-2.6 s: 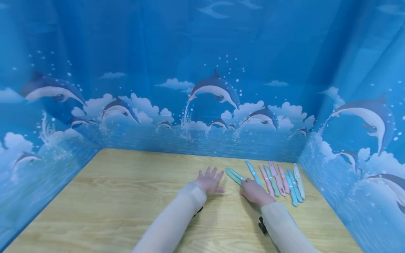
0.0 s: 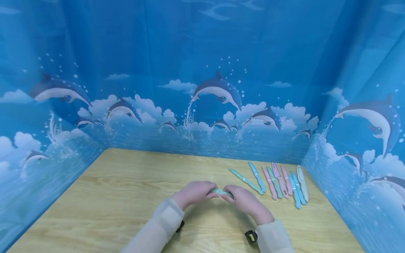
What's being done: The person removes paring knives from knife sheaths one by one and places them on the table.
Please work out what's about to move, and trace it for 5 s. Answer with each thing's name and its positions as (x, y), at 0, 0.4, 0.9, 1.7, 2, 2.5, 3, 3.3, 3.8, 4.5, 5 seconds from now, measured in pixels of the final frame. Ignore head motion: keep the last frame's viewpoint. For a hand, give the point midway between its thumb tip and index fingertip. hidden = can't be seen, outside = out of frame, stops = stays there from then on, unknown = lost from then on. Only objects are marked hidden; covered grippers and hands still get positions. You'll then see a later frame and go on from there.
green knife sheath: (215, 191) (212, 194) (210, 196) (209, 196) stops

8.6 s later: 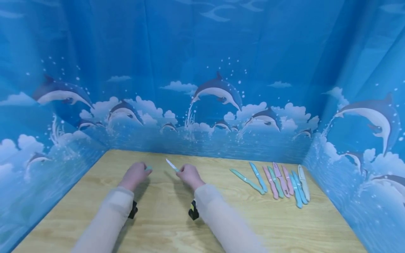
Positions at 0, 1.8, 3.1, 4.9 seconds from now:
green-handled paring knife: (177, 170) (150, 178) stops
left hand: (148, 173) (139, 178) unknown
right hand: (177, 176) (147, 184) (149, 178) (244, 179)

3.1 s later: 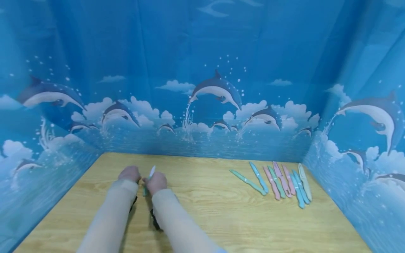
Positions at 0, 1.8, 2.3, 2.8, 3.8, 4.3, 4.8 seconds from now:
green-handled paring knife: (250, 183) (250, 183) (247, 181) (249, 184) (217, 185) (218, 195) (218, 196)
green knife sheath: (237, 174) (237, 174) (238, 174) (239, 176) (202, 181) (204, 192) (207, 195)
right hand: (147, 181) (245, 180) (251, 183) (251, 182) (218, 187) (215, 195) (214, 197)

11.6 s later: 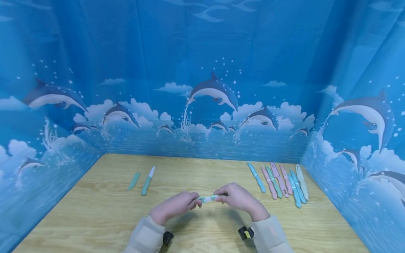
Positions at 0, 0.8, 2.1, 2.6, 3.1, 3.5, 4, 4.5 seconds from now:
green-handled paring knife: (213, 198) (214, 198) (215, 198) (216, 197) (217, 197) (217, 197) (225, 189) (223, 185)
green knife sheath: (201, 199) (200, 199) (199, 199) (199, 199) (199, 199) (199, 199) (193, 196) (188, 189)
left hand: (201, 205) (200, 205) (199, 205) (200, 204) (199, 204) (199, 203) (193, 201) (188, 194)
right hand: (213, 199) (214, 198) (215, 198) (216, 198) (216, 197) (217, 196) (225, 190) (223, 186)

